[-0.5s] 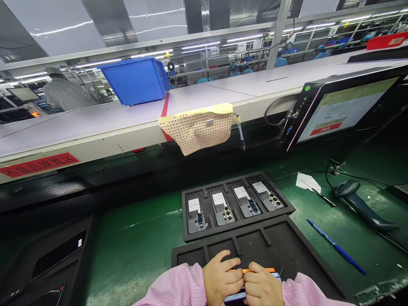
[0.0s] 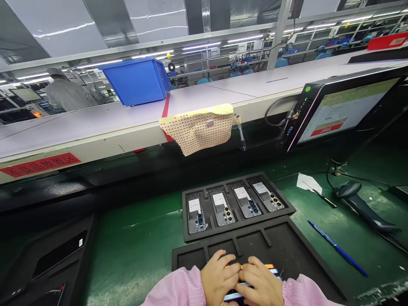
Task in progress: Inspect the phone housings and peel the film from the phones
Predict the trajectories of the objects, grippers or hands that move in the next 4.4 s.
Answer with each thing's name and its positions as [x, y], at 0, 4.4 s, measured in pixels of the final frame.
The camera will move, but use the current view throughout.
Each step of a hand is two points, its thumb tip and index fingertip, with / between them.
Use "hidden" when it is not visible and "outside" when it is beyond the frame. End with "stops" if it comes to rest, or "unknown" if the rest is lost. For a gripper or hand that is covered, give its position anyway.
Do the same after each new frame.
dark-screen phone with protective film: [242, 297] [287, 278]
orange phone with black screen: [254, 267] [231, 278]
left hand: outside/[242, 276] [234, 255]/[250, 252]
right hand: [242, 294]/[234, 282] [272, 250]/[270, 243]

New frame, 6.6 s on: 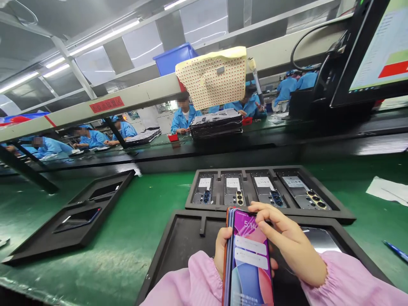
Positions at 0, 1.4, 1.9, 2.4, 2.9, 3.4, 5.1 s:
blue phone with 5:14 lock screen: [251, 259] [243, 253] [241, 253] [242, 253] [243, 254] [247, 249] hidden
orange phone with black screen: [226, 258] hidden [219, 247] [220, 247] [221, 246] hidden hidden
right hand: [258, 218]/[257, 227] [271, 215]/[265, 220] [269, 209]/[266, 218] [269, 209]/[267, 219] [269, 206]/[260, 205] [243, 278]/[247, 220] unknown

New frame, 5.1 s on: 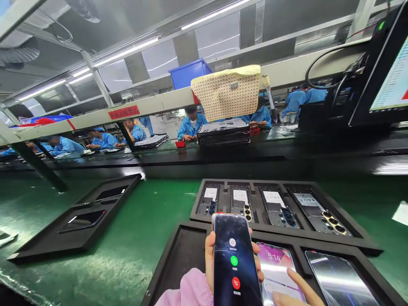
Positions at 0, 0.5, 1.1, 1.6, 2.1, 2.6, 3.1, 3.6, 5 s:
blue phone with 4:10 lock screen: [235, 262] [237, 262] [247, 265] [262, 277] [254, 288] [252, 289] [253, 290] [252, 285] [239, 291]
orange phone with black screen: hidden hidden [224, 260] [235, 270] [230, 276] [230, 278] [229, 278] [228, 276] [215, 251]
left hand: [214, 232]/[250, 233] [215, 236]/[253, 237] [224, 239]/[263, 253] [240, 246]/[275, 261] [237, 240]/[262, 234] [238, 242]/[276, 254] [237, 242]/[275, 259] [232, 239]/[268, 250] [191, 215]/[215, 213]

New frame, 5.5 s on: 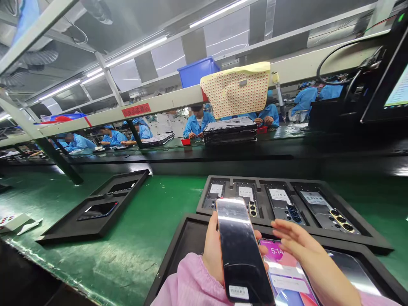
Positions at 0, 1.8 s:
orange phone with black screen: [242, 252] [267, 277]
left hand: [220, 211]/[255, 231] [249, 231]/[290, 265]
right hand: [275, 237]/[271, 223] [304, 229]/[304, 234]

